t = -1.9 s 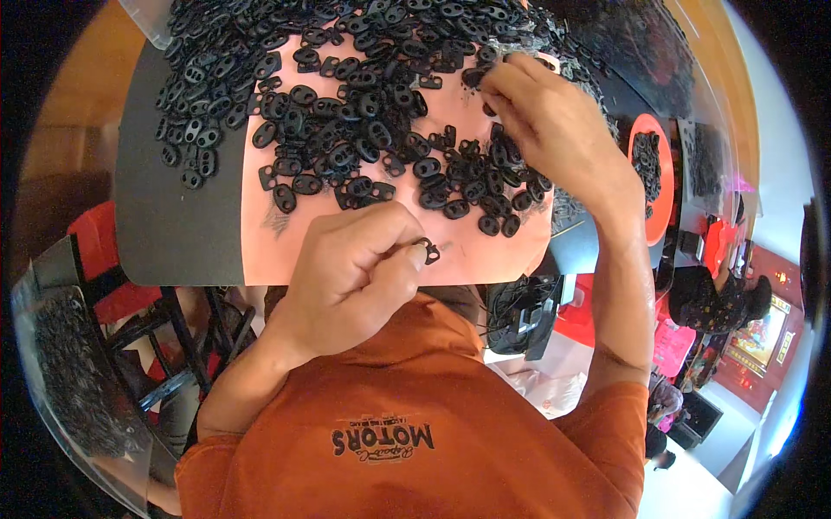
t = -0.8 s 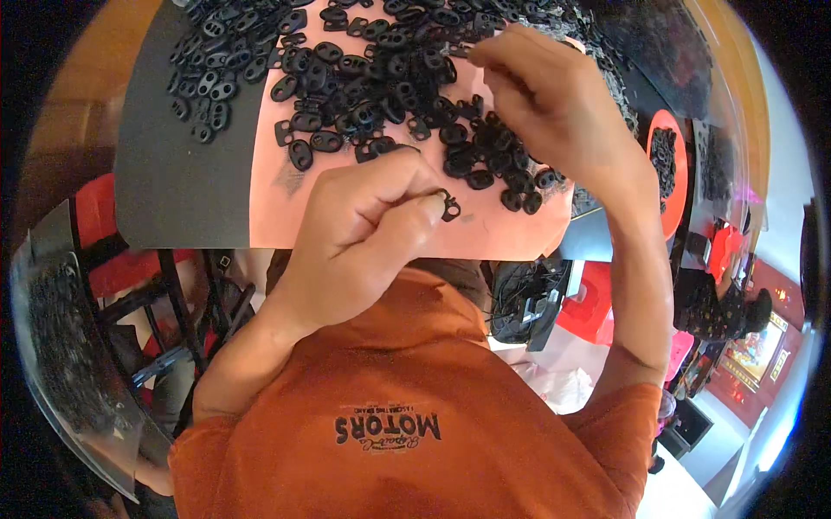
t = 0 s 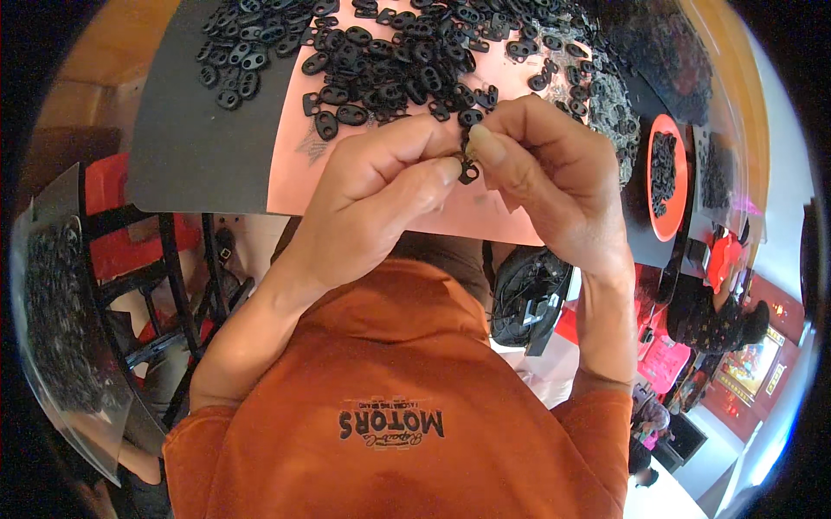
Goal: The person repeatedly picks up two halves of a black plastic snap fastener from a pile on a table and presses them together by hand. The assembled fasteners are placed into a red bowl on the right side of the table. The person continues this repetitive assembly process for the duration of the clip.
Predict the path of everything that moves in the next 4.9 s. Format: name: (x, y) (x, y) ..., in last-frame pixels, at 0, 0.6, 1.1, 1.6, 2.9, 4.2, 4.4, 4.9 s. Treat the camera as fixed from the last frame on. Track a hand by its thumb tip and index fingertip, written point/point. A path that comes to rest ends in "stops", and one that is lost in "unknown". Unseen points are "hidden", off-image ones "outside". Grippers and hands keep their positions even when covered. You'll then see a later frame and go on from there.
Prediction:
black plastic fastener insert: (467, 170) (464, 166) (473, 156) (468, 178) (461, 199) (448, 188) (446, 191) (454, 190)
black oval fastener shell: hidden hidden hidden hidden (423, 44) (475, 162) (480, 168) (480, 174)
small metal spring: hidden hidden hidden hidden (477, 194) (463, 182) stops
left hand: (450, 164)/(457, 179) (447, 164)/(455, 176) (458, 159)/(466, 167) (454, 181)/(463, 182) (450, 196)/(443, 217) (431, 180)/(429, 208) (433, 180)/(430, 206) (441, 186)/(431, 210)
right hand: (479, 143)/(480, 150) (474, 141)/(476, 151) (480, 132)/(482, 144) (467, 165)/(480, 162) (436, 39)/(431, 26) (482, 127)/(469, 150) (487, 132)/(476, 160) (484, 141)/(478, 166)

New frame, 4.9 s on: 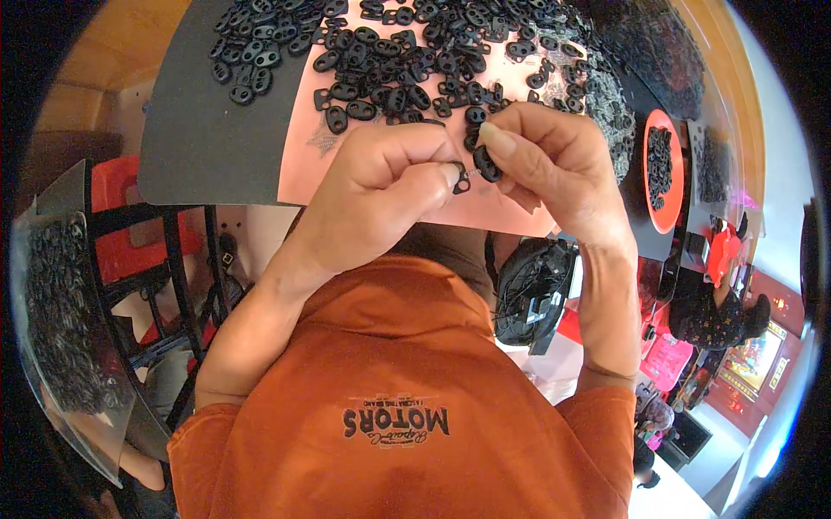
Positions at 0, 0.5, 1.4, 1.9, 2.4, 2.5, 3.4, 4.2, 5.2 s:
black plastic fastener insert: (461, 179) (467, 171) (470, 160) (468, 187) (470, 195) (469, 196) (472, 198) (468, 207) hidden
black oval fastener shell: (486, 163) (480, 160) (477, 141) (473, 175) (474, 183) (470, 182) (474, 189) (469, 200) (466, 200)
left hand: (449, 175)/(439, 199) (454, 169)/(444, 193) (447, 155)/(459, 175) (458, 147)/(447, 194) (456, 167)/(461, 182) (455, 163)/(432, 199) (466, 177)/(443, 204) (456, 188)/(450, 211) (458, 186)/(422, 209)
right hand: (489, 132)/(483, 157) (482, 138)/(481, 152) (446, 184)/(469, 116) (453, 207)/(472, 145) (463, 208)/(472, 144) (462, 212)/(470, 147) (470, 218)/(476, 168) (449, 226)/(477, 179) (448, 218)/(482, 196)

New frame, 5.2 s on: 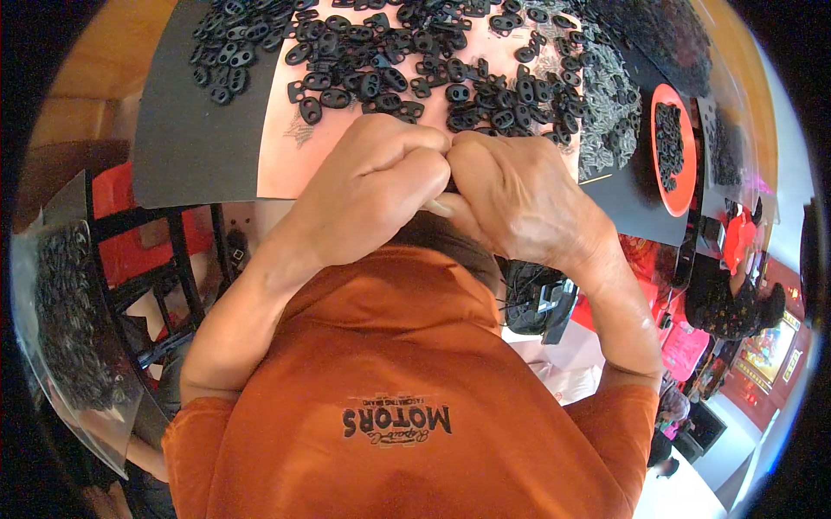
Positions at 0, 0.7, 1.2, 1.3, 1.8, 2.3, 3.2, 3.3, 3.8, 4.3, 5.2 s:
black oval fastener shell: (451, 183) (449, 173) (448, 187) (449, 188) (447, 179) (446, 170) (448, 180) (451, 176) (465, 150) (455, 195) (440, 191)
left hand: (438, 168)/(402, 194) (439, 158)/(422, 186) (436, 170)/(400, 202) (438, 173)/(399, 203) (432, 157)/(395, 200) (427, 154)/(404, 195) (432, 172)/(457, 173) (443, 161)/(460, 164) (455, 164)/(445, 172) (444, 178)/(449, 205) (417, 187)/(399, 222)
right hand: (436, 203)/(470, 178) (431, 227)/(456, 144) (421, 220)/(467, 180) (419, 216)/(466, 182) (422, 196)/(462, 174) (439, 195)/(450, 148) (470, 170)/(460, 175) (471, 168)/(463, 182) (484, 151)/(476, 166) (474, 192)/(470, 180) (441, 213)/(448, 170)

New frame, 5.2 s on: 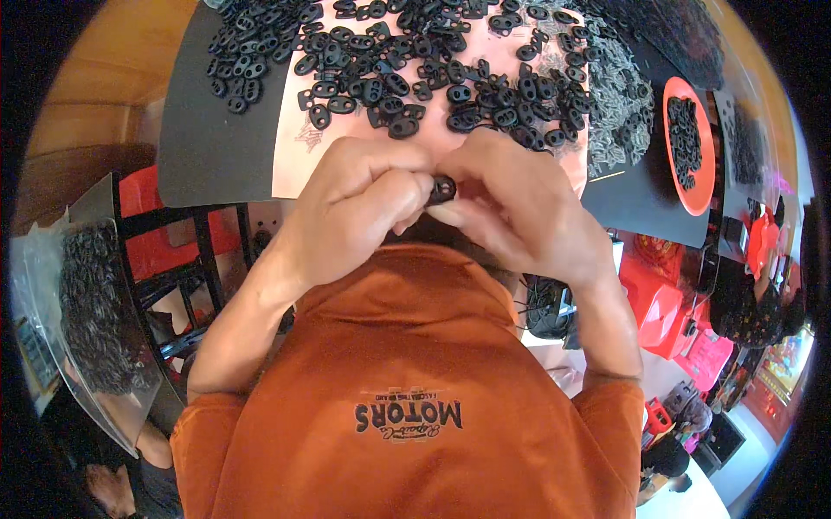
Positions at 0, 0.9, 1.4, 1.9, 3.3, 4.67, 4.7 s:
black oval fastener shell: (440, 189) (458, 181) (471, 168) (527, 155) (483, 190) (456, 119) (456, 119)
left hand: (417, 186)/(401, 220) (435, 183)/(428, 193) (444, 179)/(446, 176) (475, 175)/(472, 177) (456, 180)/(453, 211) (440, 196)/(404, 203) (440, 199)/(404, 205)
right hand: (443, 211)/(447, 169) (478, 174)/(474, 203) (490, 160)/(484, 192) (546, 150)/(539, 166) (508, 165)/(497, 204) (504, 97)/(493, 76) (503, 110)/(491, 89)

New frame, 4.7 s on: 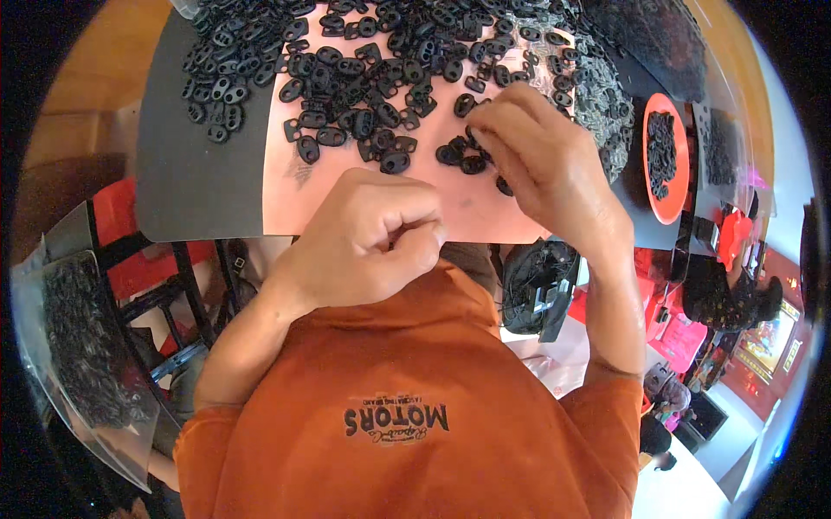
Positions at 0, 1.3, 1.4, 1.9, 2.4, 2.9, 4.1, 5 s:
black plastic fastener insert: hidden (442, 214) (446, 208) (447, 192) (441, 176) (439, 163) (440, 183) (438, 208)
small metal spring: hidden hidden hidden hidden (521, 39) hidden hidden (457, 207)
left hand: (433, 235)/(398, 240) (427, 207)/(422, 238) (434, 216)/(426, 230) (437, 191)/(424, 208) (428, 173)/(432, 197) (428, 160)/(441, 171) (431, 187)/(433, 202) (427, 211)/(423, 231)
right hand: (492, 140)/(482, 120) (444, 229)/(453, 207) (451, 221)/(459, 206) (523, 61)/(529, 54) (546, 60)/(544, 49) (458, 141)/(466, 141) (452, 167)/(456, 175) (479, 96)/(475, 76)

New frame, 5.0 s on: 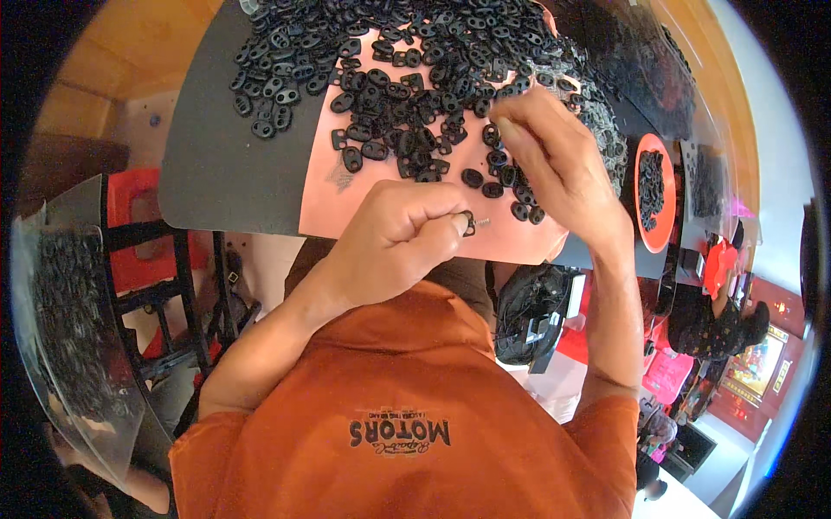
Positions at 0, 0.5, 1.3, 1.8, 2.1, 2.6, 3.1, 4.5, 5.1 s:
black plastic fastener insert: (466, 223) (468, 227) (467, 223) (466, 224) (465, 224) (464, 223) (466, 218) (432, 197) (429, 195)
black oval fastener shell: hidden hidden hidden hidden (459, 95) (459, 95) (454, 101) hidden (450, 235)
small metal spring: (483, 223) (484, 224) (483, 220) (481, 220) (481, 221) (481, 220) (481, 215) (444, 185) (441, 179)
left hand: (458, 225)/(450, 244) (458, 225)/(444, 239) (458, 224)/(444, 236) (456, 223)/(444, 237) (456, 224)/(443, 242) (452, 221)/(446, 241) (450, 220)/(445, 237) (415, 191)/(438, 212) (405, 183)/(424, 217)
right hand: (507, 130)/(504, 113) (502, 101)/(498, 83) (480, 94)/(468, 82) (492, 117)/(491, 105) (505, 126)/(508, 118) (494, 99)/(483, 86) (468, 97)/(473, 89) (443, 181)/(433, 160) (454, 209)/(451, 230)

